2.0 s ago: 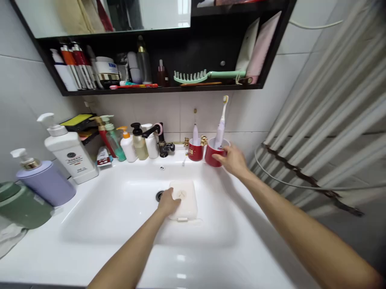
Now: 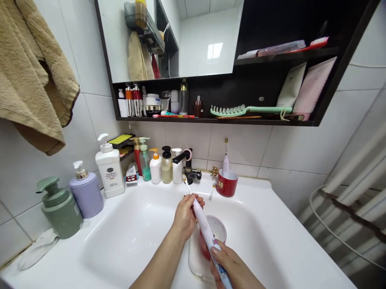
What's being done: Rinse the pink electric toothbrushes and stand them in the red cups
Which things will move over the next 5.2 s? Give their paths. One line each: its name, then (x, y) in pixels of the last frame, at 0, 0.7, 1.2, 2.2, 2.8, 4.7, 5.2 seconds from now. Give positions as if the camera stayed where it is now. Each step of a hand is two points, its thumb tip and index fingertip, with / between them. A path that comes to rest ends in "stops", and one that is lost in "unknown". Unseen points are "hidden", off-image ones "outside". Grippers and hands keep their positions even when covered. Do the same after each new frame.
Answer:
pink and blue cartoon electric toothbrush: (209, 237) (205, 236) (205, 240) (235, 209) (239, 209) hidden (221, 246)
white toothbrush head: (188, 186) (182, 188) (180, 190) (204, 183) hidden (203, 186) (203, 186)
white toothbrush head: (212, 191) (212, 191) (212, 191) (212, 191) hidden (191, 200) (197, 190)
left hand: (196, 197)/(197, 197) (190, 197)/(191, 199) (189, 198)/(191, 200) (207, 191)/(204, 192) (217, 195)/(215, 192) (200, 193)/(197, 199) (205, 196)/(208, 206)
right hand: (211, 243)/(209, 254) (205, 246)/(206, 256) (205, 246)/(204, 256) (235, 208)/(235, 216) (239, 209)/(238, 215) unknown

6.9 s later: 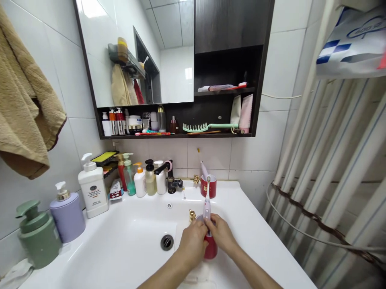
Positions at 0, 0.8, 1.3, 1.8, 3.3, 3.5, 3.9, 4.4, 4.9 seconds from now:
red cup with gold handle: (209, 244) (228, 192) stops
red cup with gold handle: (209, 187) (208, 187) (206, 209) hidden (199, 232) stops
pink and blue cartoon electric toothbrush: (207, 210) (229, 173) stops
plain pink electric toothbrush: (204, 171) (205, 168) (190, 193) (189, 211) hidden hidden (199, 236) (187, 248) (198, 228)
white toothbrush head: (208, 186) (229, 156) stops
white toothbrush head: (200, 154) (200, 154) (177, 178) (182, 190) hidden hidden (183, 192) (159, 197) (194, 189)
left hand: (204, 242)/(213, 235) (217, 186)/(221, 183) (205, 211)/(207, 211) unknown
right hand: (206, 216)/(203, 219) (227, 180)/(226, 180) (210, 188)/(209, 185) (185, 210)/(185, 212) unknown

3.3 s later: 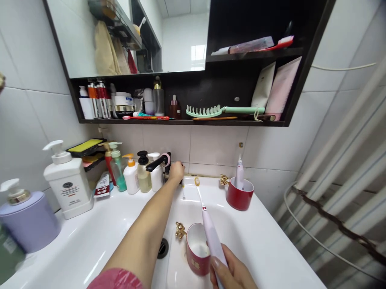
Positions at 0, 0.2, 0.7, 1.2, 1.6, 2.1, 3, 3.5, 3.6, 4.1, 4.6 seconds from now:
plain pink electric toothbrush: hidden hidden (204, 288) outside (201, 265) (198, 274) outside (195, 284) (195, 284) (197, 285) outside
white toothbrush head: (183, 191) (183, 191) (183, 191) (183, 191) hidden hidden (171, 205) (174, 202) (175, 202) (179, 205) (181, 208)
white toothbrush head: hidden hidden (181, 201) (149, 202) (195, 190) (190, 191) stops
left hand: (184, 168)/(184, 167) (182, 169)/(183, 168) (186, 210)/(191, 214) (160, 207)/(161, 210) (195, 196)/(194, 200) (188, 194)/(186, 192) (178, 211)/(175, 217) (183, 215)/(178, 221) (184, 216)/(179, 223) (188, 216)/(191, 229) (193, 222)/(196, 232)

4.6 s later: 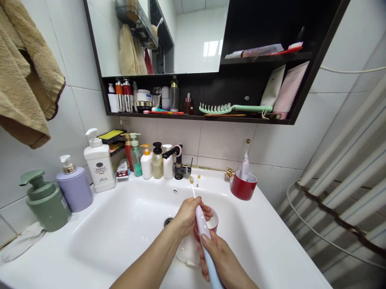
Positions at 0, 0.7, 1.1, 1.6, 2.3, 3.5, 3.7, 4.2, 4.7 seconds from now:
red cup with gold handle: (208, 224) (208, 224) (210, 224) (213, 225) (225, 180) (216, 181) stops
plain pink electric toothbrush: (205, 238) (209, 200) (211, 201) (209, 196) (219, 160) (215, 161) stops
white toothbrush head: (192, 187) (211, 171) (211, 172) (209, 172) (216, 143) stops
left hand: (203, 197)/(205, 204) (191, 220)/(185, 215) (201, 226)/(193, 216) (209, 228)/(216, 225) (224, 180)/(225, 178) (242, 175)/(219, 148) (238, 180)/(219, 155) (193, 183)/(208, 207) (204, 220)/(205, 226)
right hand: (201, 232)/(199, 240) (207, 197)/(207, 206) (208, 199)/(207, 206) (222, 217)/(217, 209) (244, 180)/(243, 173) (239, 176)/(248, 153) (237, 179)/(242, 159) (234, 175)/(234, 194) (243, 185)/(243, 186)

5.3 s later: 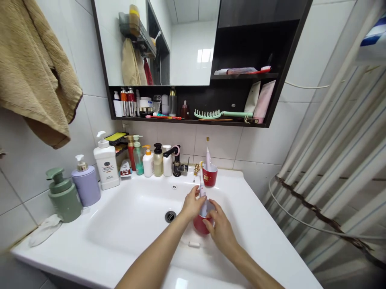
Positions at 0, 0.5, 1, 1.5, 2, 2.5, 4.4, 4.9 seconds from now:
red cup with gold handle: (203, 222) (195, 216) (197, 213) stops
red cup with gold handle: (209, 175) (209, 175) (209, 175) (209, 175) (212, 175) (211, 173) (218, 174) (218, 174)
pink and blue cartoon electric toothbrush: (203, 201) (184, 185) (198, 210) (193, 214) (193, 210) (193, 211) hidden (208, 202)
plain pink electric toothbrush: (208, 159) (208, 159) (208, 159) (208, 159) (212, 159) (215, 158) stops
white toothbrush head: (207, 142) (207, 142) (207, 142) (207, 142) (212, 143) (218, 142) stops
white toothbrush head: (201, 171) (171, 162) (182, 176) (174, 177) (177, 175) (178, 177) (168, 177) (196, 175)
left hand: (204, 197)/(200, 187) (184, 181)/(182, 176) (188, 184)/(190, 188) (181, 184)/(181, 187) (182, 184)/(183, 186) (184, 185)/(184, 188) (173, 180)/(174, 181) (196, 181)/(195, 184)
right hand: (209, 219)/(207, 222) (199, 212)/(199, 203) (198, 214)/(195, 220) (203, 197)/(202, 192) (211, 172)/(213, 173) (211, 170)/(214, 169) unknown

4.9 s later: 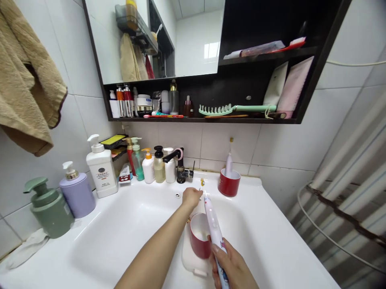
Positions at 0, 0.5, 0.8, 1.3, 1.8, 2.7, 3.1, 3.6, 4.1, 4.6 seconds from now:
pink and blue cartoon electric toothbrush: (215, 237) (220, 228) (220, 230) (202, 249) (202, 252) (205, 251) (205, 251) (202, 251) (205, 254) (215, 210)
white toothbrush head: hidden hidden hidden (184, 190) (183, 193) (188, 193) (188, 192) (186, 192) (190, 191) (225, 159)
left hand: (201, 193)/(200, 197) (208, 185)/(206, 184) (203, 191)/(203, 190) (187, 195)/(188, 200) (188, 196)/(188, 200) (192, 199)/(194, 206) (194, 200)/(197, 208) (191, 196)/(194, 205) (194, 197)/(197, 206) (199, 211)/(199, 208)
right hand: (211, 242)/(210, 251) (218, 236)/(210, 230) (217, 236)/(212, 238) (203, 257)/(196, 259) (202, 256)/(195, 259) (204, 251)/(196, 255) (203, 252)/(197, 254) (201, 253)/(197, 259) (205, 249)/(195, 253) (212, 208)/(206, 208)

